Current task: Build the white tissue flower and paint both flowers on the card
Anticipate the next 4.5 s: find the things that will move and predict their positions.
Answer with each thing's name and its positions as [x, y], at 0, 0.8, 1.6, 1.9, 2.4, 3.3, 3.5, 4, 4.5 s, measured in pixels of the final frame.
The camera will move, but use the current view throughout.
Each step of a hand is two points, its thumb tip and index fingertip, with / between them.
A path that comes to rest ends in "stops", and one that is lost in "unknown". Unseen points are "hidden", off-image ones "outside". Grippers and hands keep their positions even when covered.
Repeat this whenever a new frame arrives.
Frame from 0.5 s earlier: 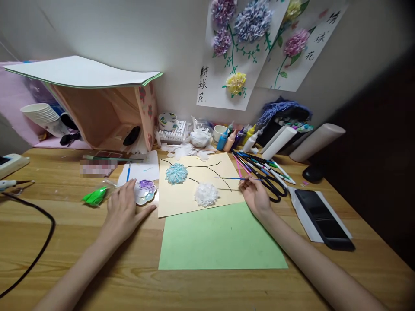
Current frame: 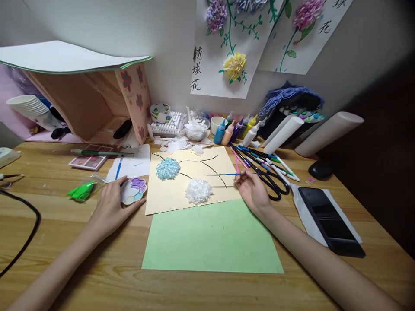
flower-shaped paint palette: [133, 191] [173, 195] [170, 196] [170, 195] [170, 196] [171, 199] stops
long thin blue paintbrush: [235, 175] [221, 170] [213, 187] [208, 198] [206, 198] [219, 176] [225, 164] [228, 173] [229, 174]
left hand: [143, 198]/[129, 176] [166, 208]/[158, 177] [170, 208]/[165, 180] [170, 207]/[165, 179] [169, 208]/[166, 179] [171, 210]/[166, 183] stops
right hand: [246, 170]/[245, 173] [233, 165]/[228, 170] [223, 188]/[215, 189] [214, 203]/[203, 200] [210, 202]/[199, 199] [226, 176]/[223, 178] [235, 162]/[231, 163] [231, 171]/[230, 172] [232, 172]/[231, 174]

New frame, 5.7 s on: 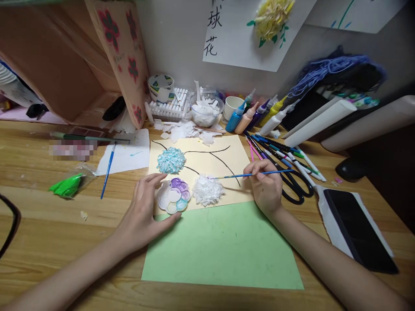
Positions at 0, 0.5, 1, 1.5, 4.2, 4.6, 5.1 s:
long thin blue paintbrush: [252, 175] [254, 172] [263, 165] [248, 168] [251, 216] [225, 199] [224, 200]
right hand: [254, 173]/[255, 174] [256, 169]/[255, 172] [253, 166]/[241, 172] [239, 170]/[232, 175] [237, 213]/[222, 215] [222, 201]/[206, 202] [219, 200]/[206, 202]

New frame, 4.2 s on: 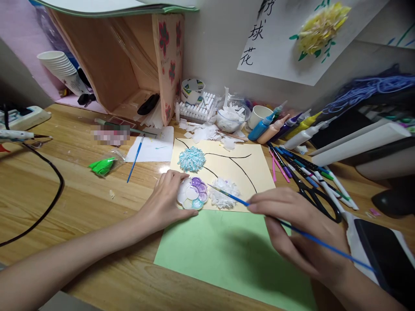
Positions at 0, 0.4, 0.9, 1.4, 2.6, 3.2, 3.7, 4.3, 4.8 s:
long thin blue paintbrush: [279, 221] [250, 201] [248, 203] [250, 202] [286, 178] [276, 173] [275, 172] [263, 165] [262, 163]
right hand: [261, 217]/[249, 214] [245, 204]/[231, 200] [242, 202]/[230, 201] [244, 203]/[232, 201] [280, 176]/[265, 178] [271, 172]/[259, 179] [273, 170]/[260, 176] [269, 157]/[264, 163] [268, 156]/[264, 161]

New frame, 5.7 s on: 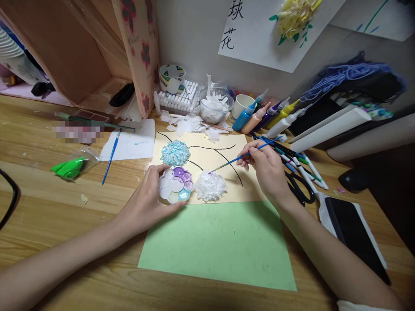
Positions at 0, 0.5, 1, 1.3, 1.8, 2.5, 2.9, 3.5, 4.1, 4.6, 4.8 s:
long thin blue paintbrush: [246, 155] [248, 155] [248, 156] [253, 156] [227, 183] [245, 170] [250, 159] [249, 159] [250, 160] [251, 166] [253, 167]
right hand: [250, 147]/[245, 153] [250, 147]/[245, 153] [249, 149]/[244, 154] [254, 151]/[246, 154] [225, 187]/[213, 185] [242, 170]/[233, 170] [250, 155]/[244, 160] [248, 157]/[242, 161] [248, 157]/[242, 162] [246, 165]/[239, 171] [247, 167]/[239, 172]

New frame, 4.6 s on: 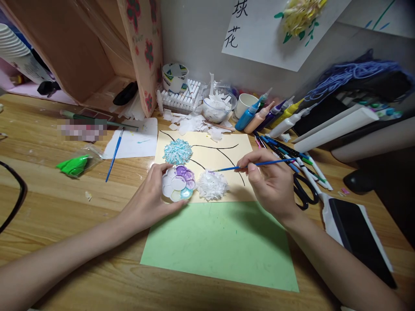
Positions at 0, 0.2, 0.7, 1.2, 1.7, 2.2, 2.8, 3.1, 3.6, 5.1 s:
long thin blue paintbrush: [254, 165] [256, 166] [247, 172] [230, 180] [264, 170] [249, 176] [250, 176] [253, 176] [253, 175] [256, 161]
right hand: [249, 164]/[242, 170] [250, 166]/[242, 171] [245, 173]/[236, 174] [227, 185]/[215, 182] [256, 169]/[245, 175] [243, 176]/[235, 180] [244, 176]/[236, 181] [245, 175]/[237, 180] [246, 175]/[238, 180] [255, 156]/[243, 164]

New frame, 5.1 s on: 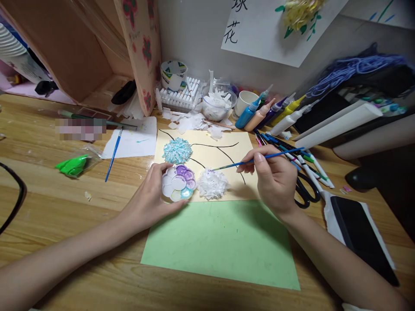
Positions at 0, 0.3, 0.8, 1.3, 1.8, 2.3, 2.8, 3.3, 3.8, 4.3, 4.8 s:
right hand: [256, 154]/[243, 163] [266, 148]/[254, 152] [263, 153]/[253, 159] [265, 163]/[254, 167] [267, 160]/[255, 164] [269, 156]/[257, 162] [268, 152]/[258, 158] [262, 150]/[253, 158] [264, 150]/[255, 157] [265, 150]/[256, 159] [268, 151]/[258, 158]

